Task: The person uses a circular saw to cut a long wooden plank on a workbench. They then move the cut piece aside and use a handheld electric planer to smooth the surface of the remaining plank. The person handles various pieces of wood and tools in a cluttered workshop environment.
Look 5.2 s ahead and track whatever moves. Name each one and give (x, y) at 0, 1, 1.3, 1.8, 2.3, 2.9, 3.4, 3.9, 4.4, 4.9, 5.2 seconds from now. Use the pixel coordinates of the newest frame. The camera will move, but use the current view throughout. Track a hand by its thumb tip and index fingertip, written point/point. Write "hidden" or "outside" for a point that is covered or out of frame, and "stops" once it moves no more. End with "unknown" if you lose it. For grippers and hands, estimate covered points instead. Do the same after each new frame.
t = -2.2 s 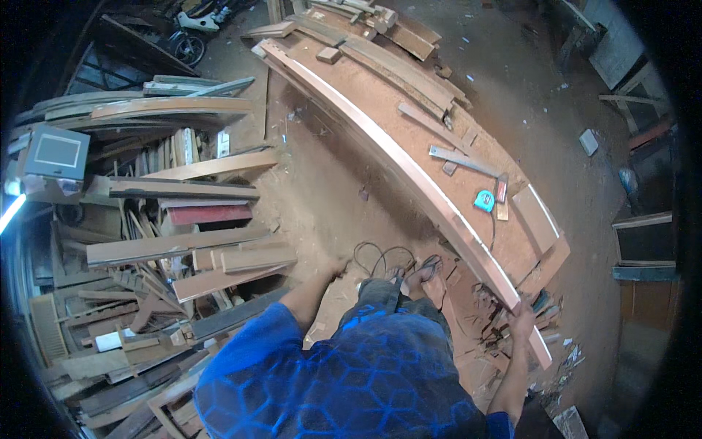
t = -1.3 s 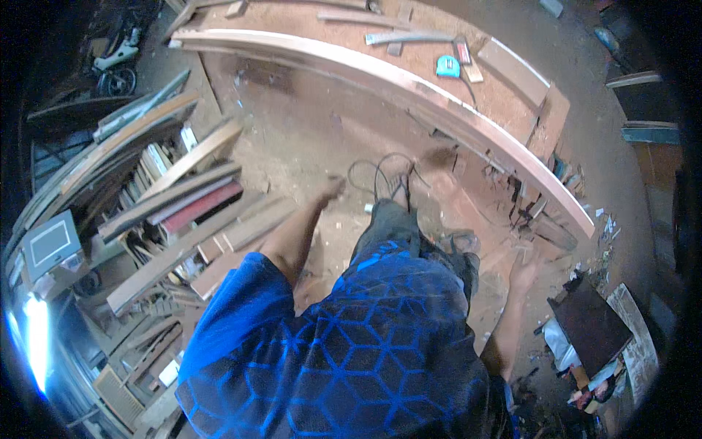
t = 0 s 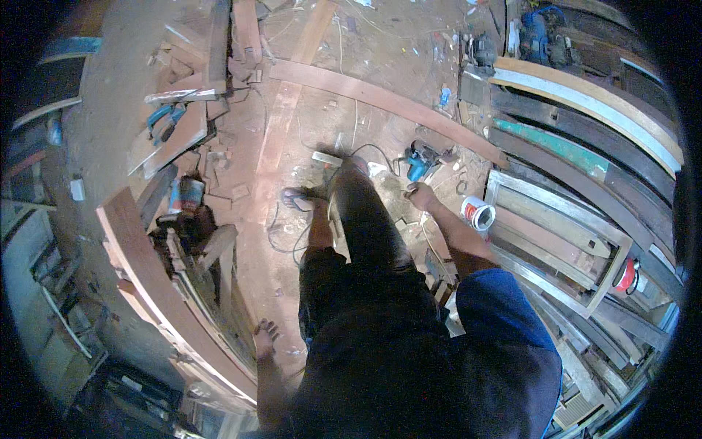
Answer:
long pale wooden plank: (162, 311) (162, 311) (162, 311) (162, 311) (162, 311) (162, 311) (195, 330) (209, 328) stops
teal circular saw: (423, 160) (438, 168) (432, 147) (230, 163) (120, 190) (70, 157) (64, 180) (52, 183) (70, 177) (75, 192) (78, 204)
left hand: (262, 319)/(266, 318) (313, 319)/(314, 317) (324, 296)/(325, 293) (216, 249)/(217, 245) (208, 208)/(216, 211) (104, 195)/(121, 183) (129, 219)/(112, 243) (141, 236)/(128, 239) (113, 188)/(129, 181) (118, 203)/(134, 193) (120, 211)/(135, 201)
right hand: (404, 193)/(410, 187) (425, 158)/(425, 151) (444, 137)/(443, 127) (254, 135)/(251, 131) (115, 160)/(120, 151) (73, 129)/(73, 135) (66, 134)/(67, 143) (56, 144)/(57, 149) (59, 165)/(62, 166) (64, 183)/(68, 176) (67, 194)/(72, 186)

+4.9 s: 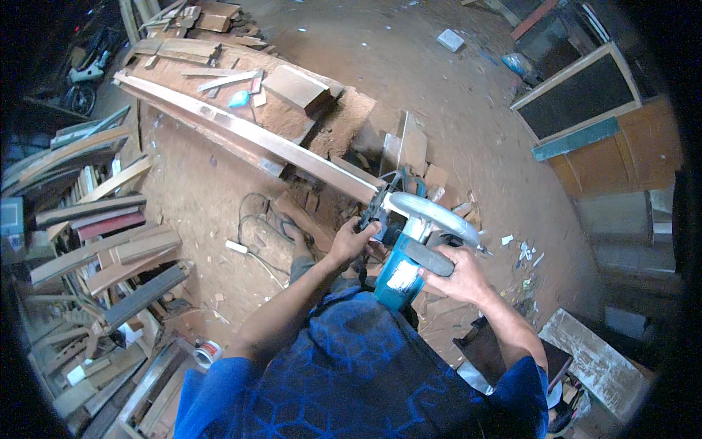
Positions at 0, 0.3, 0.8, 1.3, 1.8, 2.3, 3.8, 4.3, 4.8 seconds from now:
teal circular saw: (417, 244) (409, 239) (396, 232) (380, 221) (359, 212) (339, 200) (282, 161) (260, 149) (236, 140)
left hand: (378, 224)/(372, 229) (371, 220)/(366, 224) (360, 216)/(357, 220) (348, 209)/(347, 213) (333, 200)/(331, 205) (315, 189)/(314, 196) (271, 159)/(273, 165) (252, 150)/(256, 156) (230, 138)/(235, 148)
right hand: (423, 273)/(429, 258) (415, 269)/(420, 255) (399, 260)/(405, 249) (379, 250)/(388, 238) (356, 236)/(367, 224) (331, 221)/(342, 211) (262, 172)/(274, 162) (233, 158)/(246, 148) (211, 148)/(225, 139)

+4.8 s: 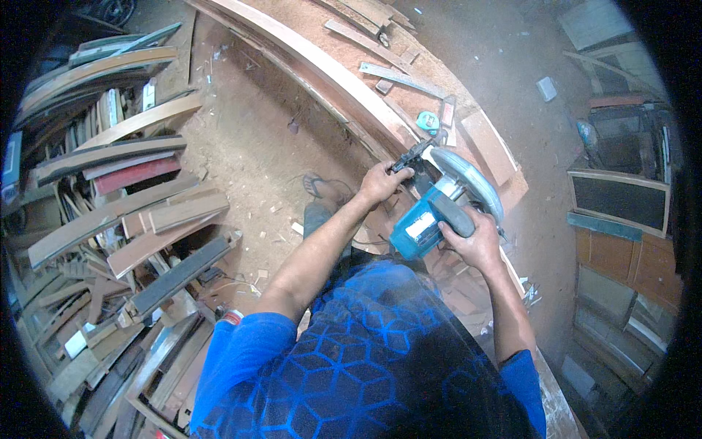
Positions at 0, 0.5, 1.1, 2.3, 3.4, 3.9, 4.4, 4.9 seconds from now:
teal circular saw: (442, 201) (425, 181) (406, 156) (335, 95) (258, 39) (242, 27) (232, 17) (222, 10)
left hand: (410, 173)/(402, 178) (393, 154)/(385, 160) (376, 136)/(367, 144) (314, 88)/(312, 96) (254, 40)/(256, 51) (240, 32)/(241, 40) (231, 23)/(233, 30) (223, 15)/(223, 25)
right hand: (444, 227)/(452, 214) (423, 204)/(433, 191) (404, 177)/(414, 165) (321, 100)/(335, 92) (233, 39)/(247, 32) (216, 24)/(229, 19) (210, 15)/(221, 11) (202, 8)/(211, 4)

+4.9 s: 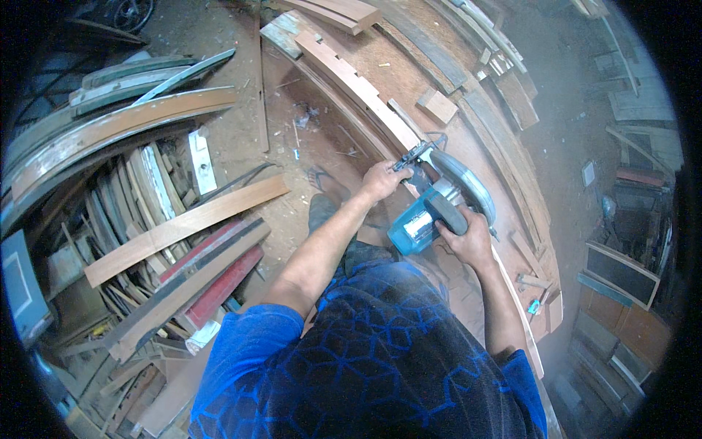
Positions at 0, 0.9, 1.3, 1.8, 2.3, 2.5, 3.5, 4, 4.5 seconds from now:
teal circular saw: (439, 201) (404, 157) (375, 122) (353, 101) (341, 87) (336, 85) (311, 61) (309, 56) (291, 44)
left hand: (410, 171)/(402, 178) (378, 133)/(374, 140) (349, 104)/(350, 109) (335, 86)/(335, 93) (323, 76)/(321, 84) (318, 73)/(320, 81) (299, 51)/(300, 61) (297, 55)/(300, 61) (284, 40)/(286, 46)
right hand: (442, 224)/(450, 216) (404, 175)/(412, 164) (366, 132)/(377, 125) (343, 109)/(359, 104) (329, 94)/(345, 90) (323, 89)/(340, 83) (301, 63)/(316, 61) (289, 54)/(306, 50) (276, 43)/(292, 40)

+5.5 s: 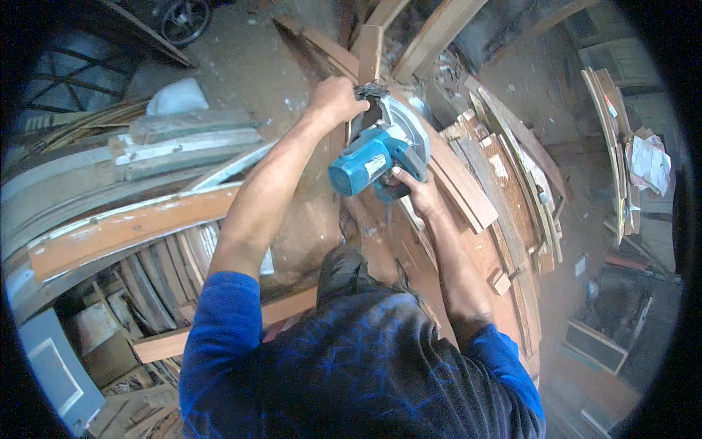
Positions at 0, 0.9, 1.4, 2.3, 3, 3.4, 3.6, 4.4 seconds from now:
teal circular saw: (381, 148) (430, 197) (422, 250) (470, 378) (527, 402) (526, 420) (514, 438) outside
left hand: (367, 109)/(349, 101) (459, 201)/(430, 170) (412, 263)/(400, 242) (352, 356)/(348, 346) (390, 378)/(386, 372) (431, 394)/(425, 389) (419, 390)/(413, 387) (387, 425)/(382, 422)
right hand: (395, 171)/(396, 165) (474, 281)/(478, 254) (442, 339)/(443, 327) (476, 407)/(480, 393) (538, 414)/(543, 401) (533, 428)/(538, 419) outside/(525, 438) outside

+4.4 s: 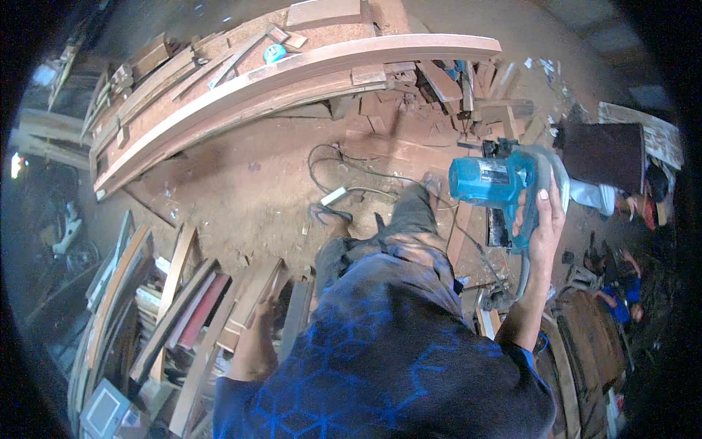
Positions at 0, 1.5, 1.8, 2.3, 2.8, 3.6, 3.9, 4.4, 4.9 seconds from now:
teal circular saw: (508, 189) (453, 192) (439, 191) (432, 213) (414, 222) (350, 233) stops
white power strip with yellowish cord: (333, 195) (333, 195) (333, 199) (354, 279) (384, 314) (378, 301) stops
white power strip with orange plug: hidden (422, 176) (414, 186) (414, 186) (414, 186) (414, 186) (414, 186) (436, 183) (471, 148)
left hand: (267, 296)/(271, 297) (420, 195)/(419, 198) (354, 181)/(354, 184) (366, 285)/(370, 283) (393, 293)/(390, 294) (403, 231)/(405, 228) (392, 217)/(397, 211) (373, 313)/(370, 314) (340, 298)/(337, 301)
right hand: (544, 191)/(547, 167) (483, 188)/(485, 173) (463, 192)/(466, 173) (453, 210)/(453, 191) (423, 223)/(411, 212) (375, 246)/(372, 244) (406, 180)/(405, 177) (437, 174)/(434, 175) (478, 144)/(473, 142)

